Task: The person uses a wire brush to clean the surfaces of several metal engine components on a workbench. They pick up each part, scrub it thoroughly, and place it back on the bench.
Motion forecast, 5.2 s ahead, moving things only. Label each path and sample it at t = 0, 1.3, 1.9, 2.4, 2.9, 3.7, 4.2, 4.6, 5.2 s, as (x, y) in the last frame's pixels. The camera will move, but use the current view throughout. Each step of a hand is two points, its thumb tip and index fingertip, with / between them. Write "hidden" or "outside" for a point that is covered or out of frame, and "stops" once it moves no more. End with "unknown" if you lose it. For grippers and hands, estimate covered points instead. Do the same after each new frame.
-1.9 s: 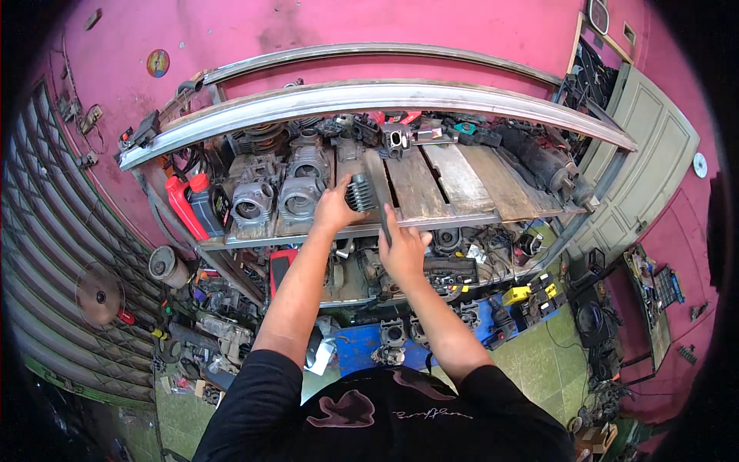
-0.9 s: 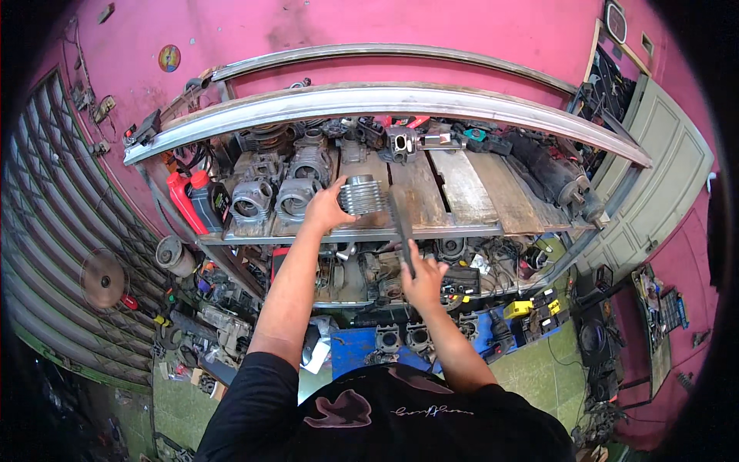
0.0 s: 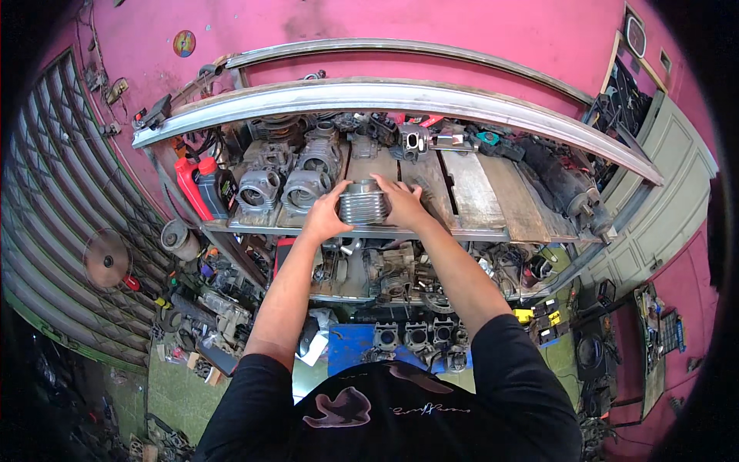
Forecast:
dark wire brush: (430, 208) (434, 205) (384, 216) (371, 206) (369, 189) (390, 204) (399, 181) (426, 202) (415, 193)
finned metal engine cylinder block: (363, 204) (370, 200) (365, 195) (362, 192) (365, 192) (367, 188) (369, 191) (362, 190) (367, 206)
left hand: (352, 224)/(349, 181) (359, 221)/(352, 177) (362, 217)/(353, 174) (359, 215)/(350, 174) (364, 215)/(354, 171) (361, 212)/(353, 173) (359, 213)/(349, 173) (356, 211)/(343, 173) (362, 210)/(354, 193)
right hand: (380, 226)/(374, 177) (442, 229)/(448, 209) (391, 253)/(399, 225) (378, 251)/(382, 220) (373, 231)/(378, 201) (393, 249)/(400, 220) (401, 222)/(410, 192) (428, 236)/(433, 210) (396, 232)/(397, 192)

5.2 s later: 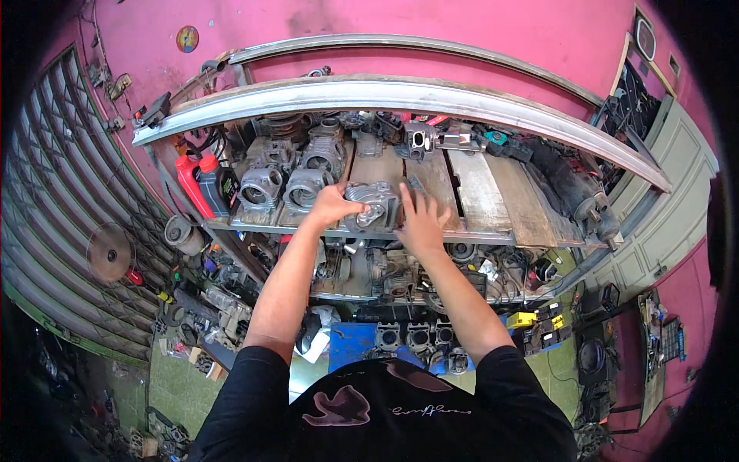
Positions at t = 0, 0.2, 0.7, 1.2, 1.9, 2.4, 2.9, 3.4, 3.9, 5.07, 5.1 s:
dark wire brush: (420, 194) (420, 194) (422, 202) (423, 208) (430, 230) (402, 203) (378, 216) (400, 213) (382, 218) (432, 198) (437, 198)
finned metal engine cylinder block: (372, 206) (370, 208) (373, 202) (375, 202) (375, 199) (375, 198) (376, 198) (375, 198) (375, 198) (379, 193) (383, 193)
left hand: (366, 209)/(359, 191) (364, 202)/(358, 195) (366, 234)/(356, 177) (368, 229)/(356, 178) (367, 228)/(357, 176) (376, 224)/(359, 174) (373, 224)/(357, 176) (373, 221)/(359, 175) (371, 222)/(355, 176) (374, 218)/(356, 171) (376, 218)/(357, 171)
right hand: (400, 233)/(403, 192) (390, 237)/(390, 186) (389, 227)/(395, 179) (430, 240)/(443, 222) (427, 252)/(442, 231) (399, 238)/(415, 215) (384, 244)/(397, 220) (390, 252)/(404, 227) (385, 247)/(400, 222) (438, 217)/(446, 201) (439, 217)/(447, 201)

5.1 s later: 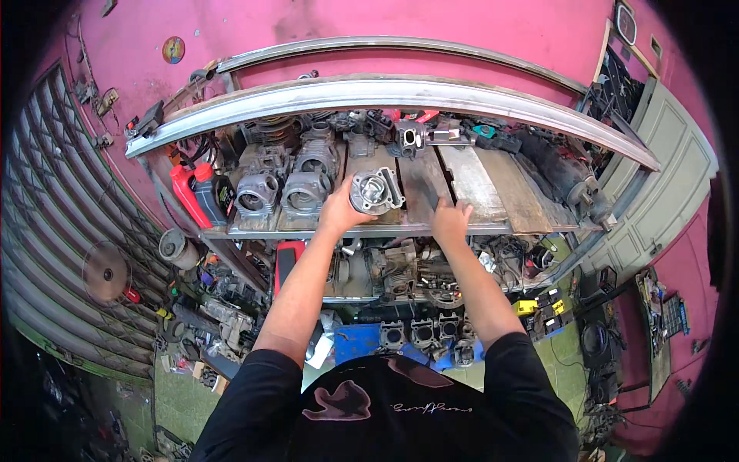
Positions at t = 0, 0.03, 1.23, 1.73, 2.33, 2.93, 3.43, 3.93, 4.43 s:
finned metal engine cylinder block: (376, 192) (381, 191) (373, 202) (379, 189) (370, 201) (363, 187) (363, 169) (364, 157) (365, 155)
left hand: (374, 217)/(353, 172) (375, 217)/(354, 172) (377, 220)/(356, 205) (366, 211)/(364, 177) (356, 232)/(366, 202) (359, 210)/(359, 188) (357, 188)/(360, 167) (355, 177)/(358, 157) (371, 180)/(362, 158)
right hand: (435, 212)/(442, 196) (436, 212)/(443, 196) (385, 202)/(364, 182) (398, 202)/(392, 174) (380, 222)/(388, 195) (372, 208)/(374, 177) (370, 185)/(377, 163) (369, 176)/(377, 153) (376, 177)/(379, 153)

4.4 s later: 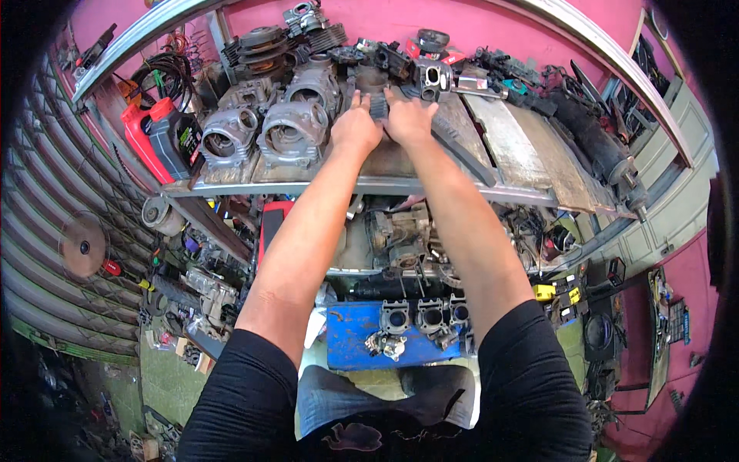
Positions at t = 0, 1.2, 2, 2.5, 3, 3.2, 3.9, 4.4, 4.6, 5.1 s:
dark wire brush: (460, 150) (460, 150) (460, 150) (460, 150) (460, 150) (460, 150) (460, 150) (454, 158) (458, 157) (408, 113)
finned metal engine cylinder block: (396, 318) (391, 320) (379, 310) (361, 325) (378, 210) (390, 162) (372, 146) (372, 153) stops
left hand: (378, 123)/(367, 96) (394, 322)/(377, 308) (378, 312)/(368, 312) (357, 333)/(344, 322) (363, 220)/(349, 207) (378, 161)/(362, 153) (387, 142)/(346, 126) (376, 166)/(352, 130) (378, 163)/(355, 130) (381, 163)/(361, 131)
right hand: (384, 122)/(389, 92) (401, 331)/(399, 331) (390, 320)/(389, 316) (373, 343)/(372, 337) (376, 259)/(387, 234) (384, 206)/(403, 178) (401, 165)/(420, 129) (462, 177)/(464, 171) (459, 183)/(469, 163) (417, 154)/(417, 132)

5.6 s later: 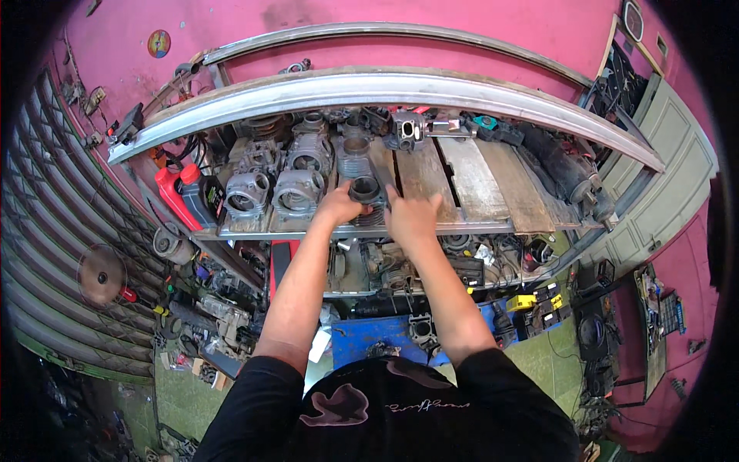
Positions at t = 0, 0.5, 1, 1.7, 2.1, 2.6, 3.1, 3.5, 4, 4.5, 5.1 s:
dark wire brush: (382, 182) (377, 172) (378, 175) (392, 175) (405, 183) (406, 183) (404, 174) (411, 191) (417, 196) (406, 187) (398, 194)
finned metal engine cylinder block: (366, 198) (367, 196) (365, 196) (376, 197) (384, 197) (386, 196) (386, 195) (382, 196) (383, 194) (384, 192) (380, 187)
left hand: (368, 211)/(351, 183) (371, 210)/(353, 182) (370, 210)/(349, 182) (389, 216)/(352, 189) (390, 217)/(363, 198) (390, 217)/(367, 200) (392, 219)/(376, 201) (384, 213)/(363, 181) (380, 206)/(361, 196) (379, 208)/(358, 209) (385, 209)/(372, 205)
right hand: (389, 214)/(391, 191) (385, 207)/(390, 185) (389, 207)/(392, 182) (399, 205)/(403, 184) (405, 208)/(413, 187) (412, 213)/(415, 189) (409, 202)/(414, 182) (402, 222)/(415, 199) (414, 218)/(423, 195) (404, 215)/(413, 193) (388, 224)/(405, 198)

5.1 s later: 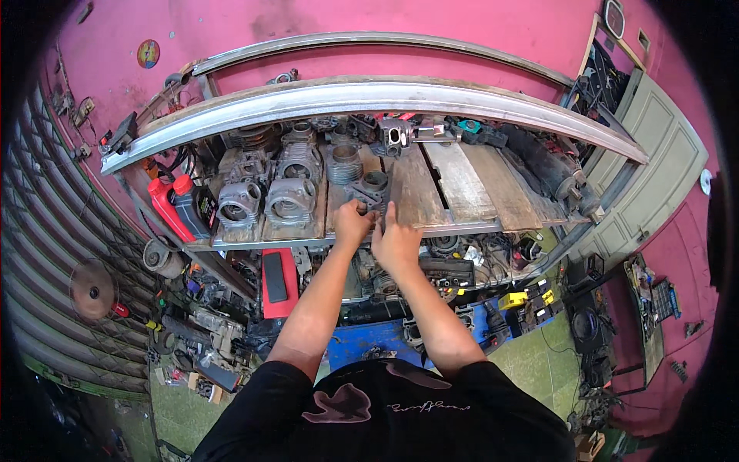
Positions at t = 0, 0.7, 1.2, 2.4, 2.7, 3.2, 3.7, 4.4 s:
dark wire brush: (389, 199) (385, 213) (395, 200) (394, 207) (393, 202) (374, 214) (420, 191) (422, 200)
finned metal engine cylinder block: (371, 193) (353, 192) (363, 194) (363, 195) (366, 193) (360, 195) (358, 194) (357, 208)
left hand: (376, 214)/(363, 211) (344, 187)/(332, 186) (356, 215)/(344, 184) (356, 214)/(347, 185) (357, 214)/(348, 184) (353, 216)/(343, 184) (351, 216)/(336, 186) (341, 232)/(335, 198)
right hand: (381, 228)/(396, 203) (387, 245)/(394, 213) (397, 235)/(401, 206) (393, 240)/(398, 212) (394, 240)/(397, 212) (384, 244)/(385, 217) (422, 215)/(426, 194) (376, 221)/(371, 182)

